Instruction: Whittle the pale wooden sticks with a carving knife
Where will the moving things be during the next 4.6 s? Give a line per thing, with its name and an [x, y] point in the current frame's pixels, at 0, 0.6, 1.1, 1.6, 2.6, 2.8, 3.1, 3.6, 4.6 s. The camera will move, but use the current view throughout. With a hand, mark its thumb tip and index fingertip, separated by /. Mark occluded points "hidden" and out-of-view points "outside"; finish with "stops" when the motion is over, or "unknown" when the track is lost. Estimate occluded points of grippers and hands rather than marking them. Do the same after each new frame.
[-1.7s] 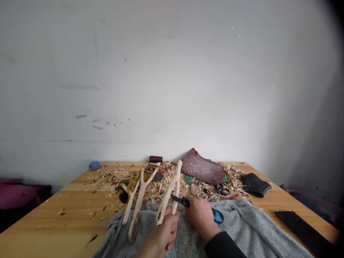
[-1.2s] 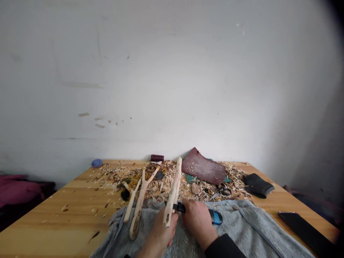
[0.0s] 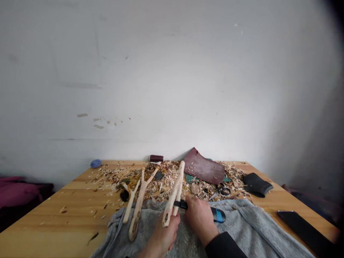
large pale forked wooden stick: [176, 188] [171, 185] [180, 190] [185, 187] [181, 182] [179, 180] [177, 182] [167, 188] [155, 195]
blue and black carving knife: [199, 210] [205, 201] [201, 202] [205, 199] [198, 203] [195, 206] [194, 207] [190, 211] [197, 201]
left hand: [183, 215]/[179, 220] [182, 211]/[178, 216] [184, 208]/[185, 224] [177, 203]/[175, 212] [171, 198]/[173, 203] [169, 197]/[172, 208] [174, 198]/[174, 206] [166, 193]/[167, 203] [139, 191]/[154, 199]
right hand: [191, 205]/[187, 207] [196, 194]/[195, 192] [191, 193]/[190, 194] [198, 192]/[198, 190] [189, 196]/[189, 198] [186, 201]/[187, 204] [186, 205]/[185, 204] [184, 208]/[181, 209] [184, 198]/[186, 198]

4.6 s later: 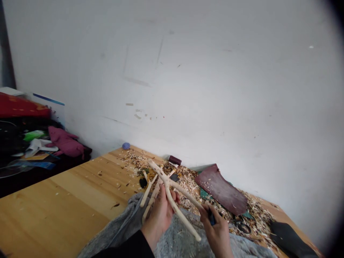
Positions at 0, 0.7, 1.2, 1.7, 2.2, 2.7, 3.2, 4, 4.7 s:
large pale forked wooden stick: [173, 193] [171, 184] [173, 184] [201, 220] [200, 221] [193, 219] [181, 210] [179, 219] [173, 227]
blue and black carving knife: [212, 219] [227, 219] [221, 217] [221, 217] [222, 218] [224, 217] [210, 224] [209, 228] [209, 230]
left hand: [163, 182]/[171, 196] [173, 185]/[175, 183] [176, 188]/[176, 185] [201, 231]/[205, 228] [196, 225]/[199, 207] [199, 221]/[204, 227] [192, 213]/[189, 220] [194, 214]/[189, 232] [200, 216]/[191, 224]
right hand: [201, 209]/[200, 210] [220, 203]/[218, 202] [213, 202]/[212, 212] [216, 200]/[210, 207] [212, 202]/[208, 208] [216, 200]/[211, 202] [205, 220]/[198, 215] [203, 221]/[193, 214] [200, 220]/[195, 220]

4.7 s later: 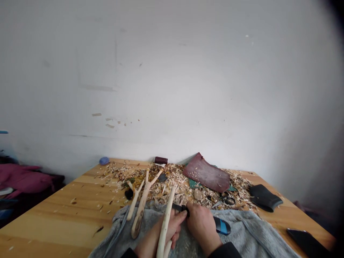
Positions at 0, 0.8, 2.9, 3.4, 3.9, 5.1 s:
left hand: [188, 208]/[183, 218] [186, 206]/[180, 230] [188, 210]/[181, 221] unknown

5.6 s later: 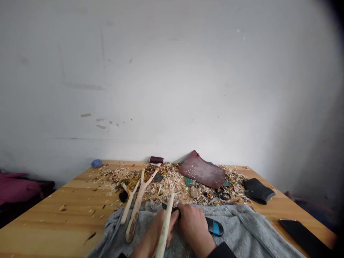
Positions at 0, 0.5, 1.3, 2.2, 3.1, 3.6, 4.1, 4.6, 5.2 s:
large pale forked wooden stick: [165, 231] [162, 231] [156, 230] [164, 229] [169, 228] [180, 231] [183, 231] [182, 232] [180, 233]
left hand: [182, 209]/[173, 227] [181, 205]/[172, 223] [178, 207]/[173, 222] [179, 209]/[172, 226] [185, 206]/[177, 223] [181, 206]/[174, 222] [182, 209]/[180, 223] [182, 210]/[178, 230] [179, 206]/[176, 223]

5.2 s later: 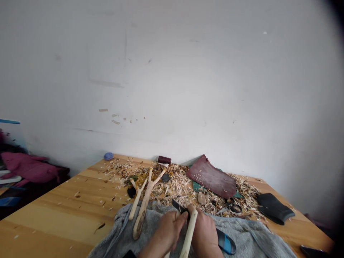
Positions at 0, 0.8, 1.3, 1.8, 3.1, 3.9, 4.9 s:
large pale forked wooden stick: [188, 239] [185, 236] hidden hidden [199, 237] [198, 239] [196, 238]
left hand: [187, 210]/[183, 227] [194, 214]/[190, 232] unknown
right hand: [195, 215]/[188, 211] [192, 219]/[187, 221] [195, 218]/[188, 215] [194, 216]/[188, 214] [193, 218]/[188, 219] stops

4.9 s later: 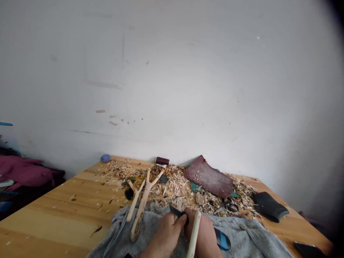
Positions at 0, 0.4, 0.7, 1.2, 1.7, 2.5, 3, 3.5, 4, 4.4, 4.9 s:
large pale forked wooden stick: [193, 239] [193, 240] [192, 240] [193, 240] [194, 240] [187, 238] [187, 238] [187, 238] [185, 238] [180, 234] [162, 227]
blue and black carving knife: [200, 226] [202, 227] [199, 226] [201, 228] [201, 227] [203, 225] [200, 226] [201, 227] [202, 225] [210, 219] [205, 217]
left hand: [185, 215]/[187, 223] [185, 213]/[184, 228] [186, 211]/[183, 230] [183, 215]/[185, 228] [182, 215]/[184, 224] [188, 212]/[185, 230] unknown
right hand: [190, 217]/[185, 219] [193, 215]/[186, 216] [189, 217]/[184, 219] [192, 217]/[186, 220] [190, 218]/[185, 220] [192, 215]/[187, 214] [189, 220]/[184, 221] [193, 219]/[187, 219] [193, 216]/[186, 212] [202, 207]/[198, 202] [197, 209]/[193, 205]

